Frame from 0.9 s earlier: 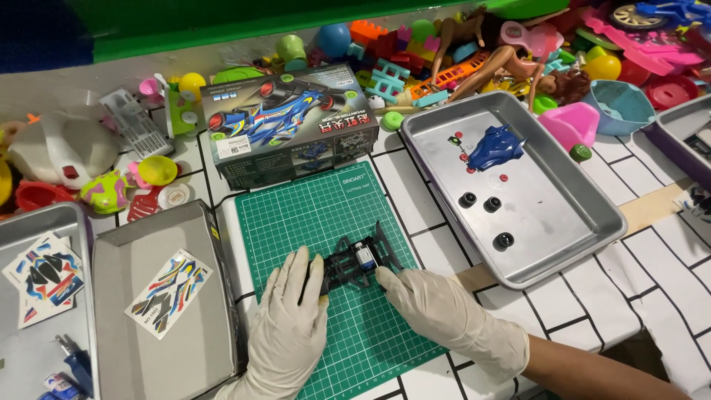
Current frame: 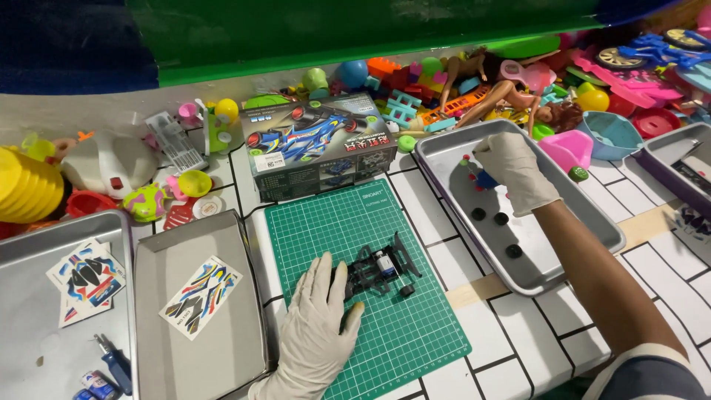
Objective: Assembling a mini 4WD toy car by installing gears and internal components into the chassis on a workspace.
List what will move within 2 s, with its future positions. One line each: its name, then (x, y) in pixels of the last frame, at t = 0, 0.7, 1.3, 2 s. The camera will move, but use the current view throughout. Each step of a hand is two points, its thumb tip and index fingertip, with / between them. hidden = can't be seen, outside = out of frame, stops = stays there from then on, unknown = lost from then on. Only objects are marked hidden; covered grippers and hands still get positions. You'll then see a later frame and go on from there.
small green and black gear part: hidden hidden (477, 146) (384, 248)
right hand: (484, 156)/(473, 156) (476, 164)/(481, 172) (479, 148)/(482, 158) (399, 246)/(385, 245)

